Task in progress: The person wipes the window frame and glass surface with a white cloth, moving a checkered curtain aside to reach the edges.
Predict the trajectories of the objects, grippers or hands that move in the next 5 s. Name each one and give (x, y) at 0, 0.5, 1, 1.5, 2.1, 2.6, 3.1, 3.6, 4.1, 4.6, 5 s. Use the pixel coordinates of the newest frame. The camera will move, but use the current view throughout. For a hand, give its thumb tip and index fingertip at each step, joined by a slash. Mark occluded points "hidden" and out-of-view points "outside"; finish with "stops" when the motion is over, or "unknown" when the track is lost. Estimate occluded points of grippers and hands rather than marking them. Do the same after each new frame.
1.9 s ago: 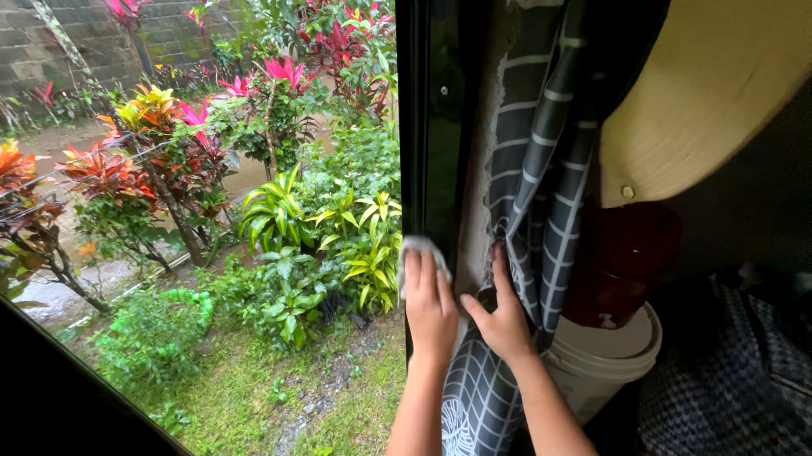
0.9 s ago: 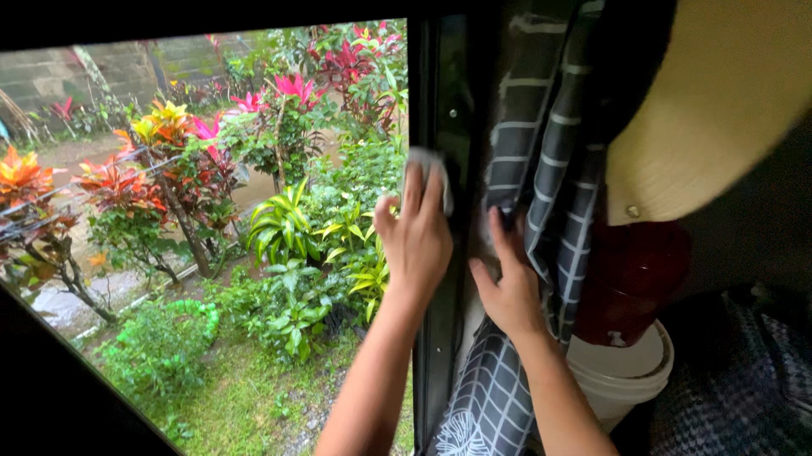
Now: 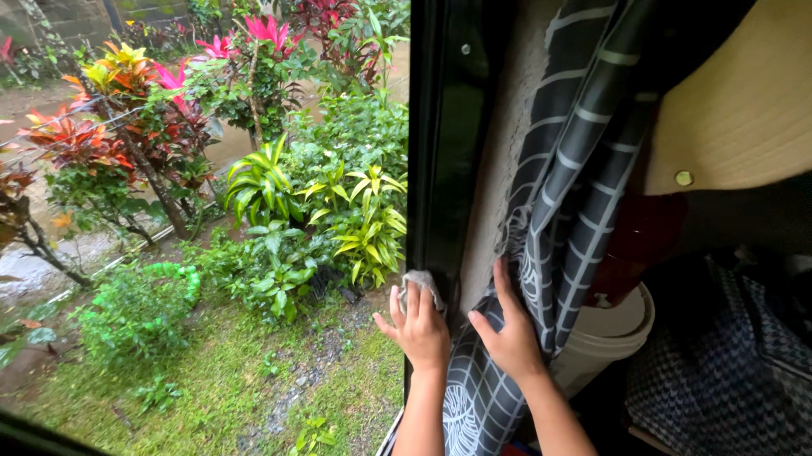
white cleaning cloth: (420, 285) (430, 245) (431, 291) (447, 291) (460, 287) (460, 283) (444, 291) (451, 293) (459, 266) (460, 216) (458, 174)
gray checkered curtain: (552, 222) (545, 229) (552, 232) (556, 232) (556, 231) (555, 232) (547, 230) (558, 225) (562, 232) (551, 223) (545, 205)
left hand: (431, 307)/(427, 286) (431, 263)/(432, 248) (432, 304)/(432, 292) (450, 303)/(445, 287) (457, 283)/(445, 277) (459, 276)/(449, 270) (453, 283)/(441, 280) (452, 290)/(441, 284) (461, 262)/(448, 255) (457, 215)/(442, 204) (458, 167)/(443, 158)
right hand: (472, 314)/(498, 260) (470, 318)/(494, 263) (472, 313)/(497, 264) (472, 316)/(498, 264) (474, 316)/(497, 263) (475, 317)/(496, 264) (489, 290)/(491, 261) (504, 259)/(544, 211) (497, 232)/(523, 200) (489, 237)/(508, 207) (482, 233)/(494, 213)

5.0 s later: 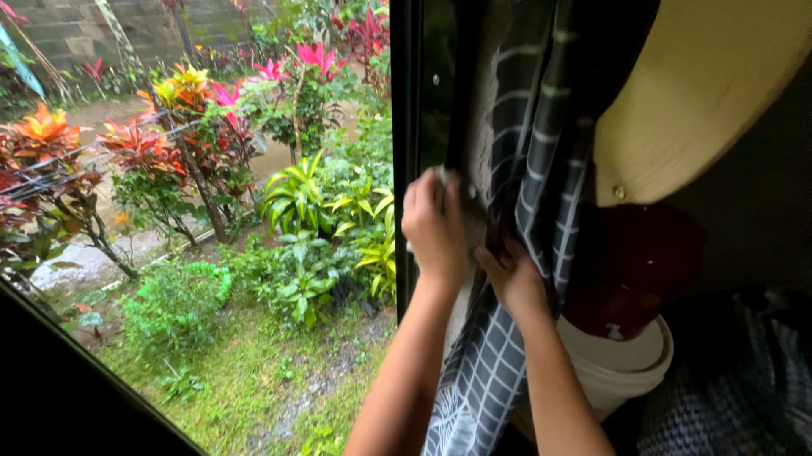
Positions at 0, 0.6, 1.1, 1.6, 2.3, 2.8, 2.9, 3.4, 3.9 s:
white cleaning cloth: (449, 187) (452, 148) (461, 44) (470, 23) (453, 215) (445, 228) (447, 213) (421, 56) (437, 41)
gray checkered curtain: (529, 222) (523, 187) (536, 166) (536, 165) (534, 175) (530, 165) stops
left hand: (449, 182)/(437, 173) (455, 145)/(442, 135) (469, 41)/(454, 29) (476, 11)/(460, 14) (455, 218)/(444, 211) (438, 178)/(443, 169) (432, 165)/(437, 155) (372, 151)/(421, 135) (368, 157)/(421, 145)
right hand: (474, 245)/(490, 229) (480, 223)/(508, 205) (517, 136)/(518, 63) (509, 124)/(519, 44) (489, 198)/(503, 151) (452, 212)/(456, 183) (464, 186)/(468, 163) (438, 123)/(436, 69) (441, 57)/(452, 4)

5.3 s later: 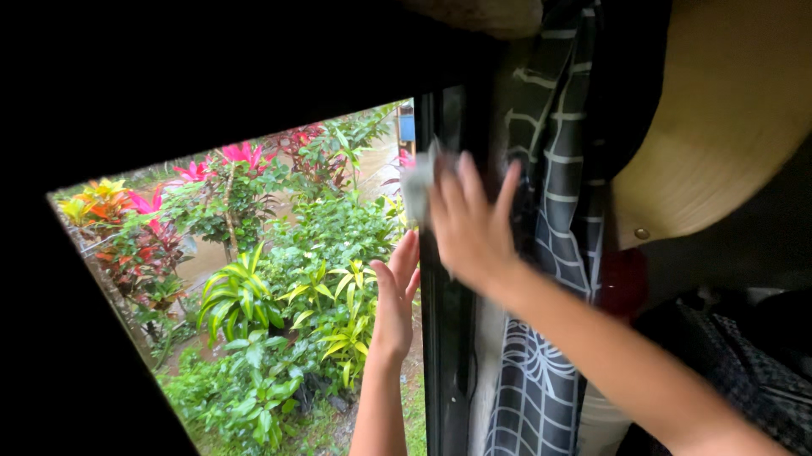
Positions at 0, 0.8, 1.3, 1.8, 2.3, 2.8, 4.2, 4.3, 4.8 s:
white cleaning cloth: (421, 184) (428, 128) (427, 223) (435, 185) (432, 151) (418, 144) (425, 247) (430, 292) (434, 224)
right hand: (439, 220)/(439, 181) (433, 164)/(423, 121) (430, 257)/(433, 230) (441, 213)/(431, 191) (441, 152)/(446, 112) (429, 165)/(434, 121) (447, 278)/(437, 242) (451, 322)/(439, 291) (442, 255)/(451, 215)

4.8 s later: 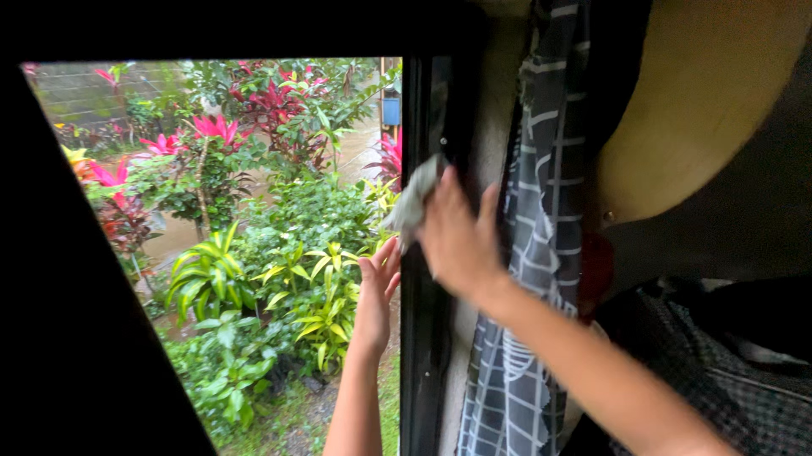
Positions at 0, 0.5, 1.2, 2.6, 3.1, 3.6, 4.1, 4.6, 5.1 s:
white cleaning cloth: (414, 203) (413, 143) (412, 114) (414, 247) (414, 274) (420, 242) (446, 196) (418, 194) (421, 156)
left hand: (363, 260)/(392, 241) (385, 255)/(395, 231) (388, 254)/(401, 228) (373, 267)/(398, 243) (362, 271)/(398, 248) (370, 275)/(394, 253) (374, 282)/(395, 257) (372, 289)/(394, 267) (366, 289)/(393, 268)
right hand: (420, 233)/(430, 194) (415, 180)/(438, 138) (420, 147)/(427, 102) (427, 255)/(411, 226) (425, 303)/(416, 282) (427, 250)/(423, 229) (463, 202)/(462, 177) (385, 250)/(390, 209) (393, 188)/(396, 171)

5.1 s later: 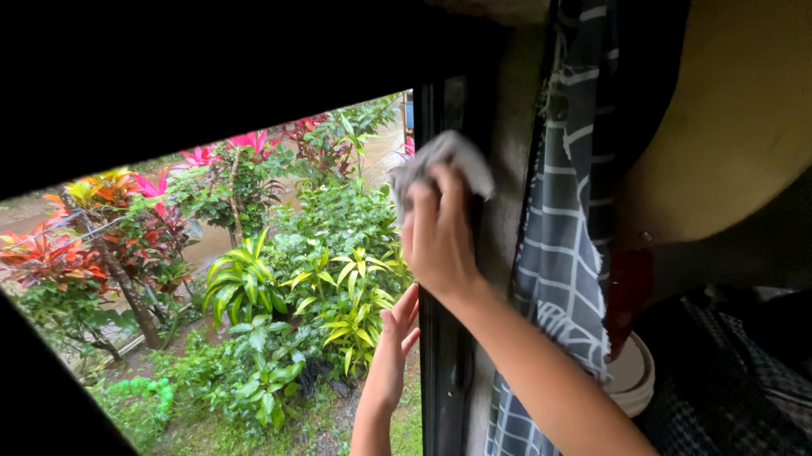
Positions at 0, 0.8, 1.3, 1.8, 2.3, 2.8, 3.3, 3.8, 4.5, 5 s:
white cleaning cloth: (440, 171) (422, 172) (430, 281) (433, 288) (436, 268) (442, 231) (446, 297) (440, 297) (463, 286) (460, 259)
left hand: (384, 310)/(412, 285) (380, 318)/(410, 293) (381, 320)/(409, 298) (386, 329)/(409, 311) (389, 331)/(403, 308) (402, 336)/(414, 310) (402, 338)/(414, 313) (403, 338)/(415, 319) (428, 334)/(430, 307) (422, 339)/(429, 307)
right hand: (411, 206)/(414, 188) (421, 203)/(418, 164) (432, 308)/(422, 277) (433, 322)/(428, 282) (440, 296)/(432, 259) (449, 257)/(435, 221) (449, 328)/(435, 288) (447, 333)/(435, 299) (455, 293)/(482, 252) (482, 253)/(490, 218)

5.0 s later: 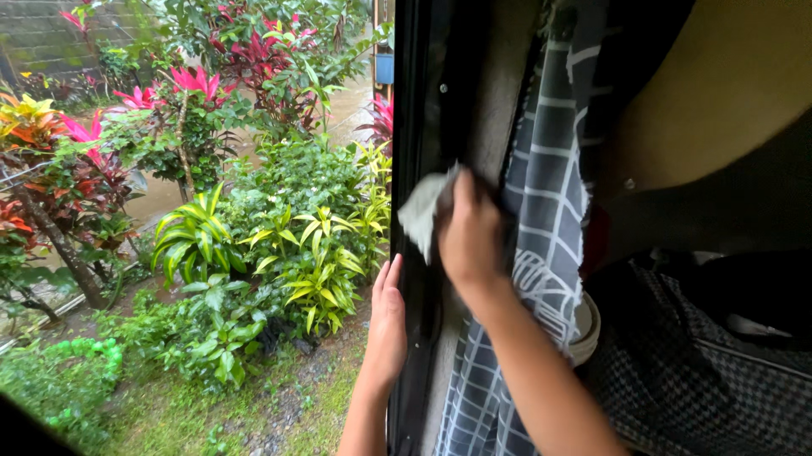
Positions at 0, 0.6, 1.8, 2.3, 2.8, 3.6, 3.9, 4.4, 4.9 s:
white cleaning cloth: (429, 209) (426, 231) (432, 224) (411, 199) (417, 288) (423, 329) (410, 315) (405, 218) (421, 225)
gray checkered curtain: (543, 222) (543, 222) (543, 222) (543, 222) (543, 222) (543, 222) (543, 222) (528, 240) (537, 241)
left hand: (390, 288)/(396, 259) (380, 286)/(391, 259) (369, 291)/(382, 264) (371, 296)/(379, 268) (378, 307)/(389, 286) (401, 312)/(412, 318) (392, 295)/(402, 299) (429, 251)/(422, 228) (443, 251)/(435, 225)
right hand: (451, 203)/(461, 167) (446, 219)/(452, 202) (419, 258)/(411, 233) (402, 244)/(397, 218) (415, 298)/(401, 293) (451, 290)/(443, 283) (451, 282)/(457, 270) (452, 258)/(474, 219) (472, 249)/(486, 213)

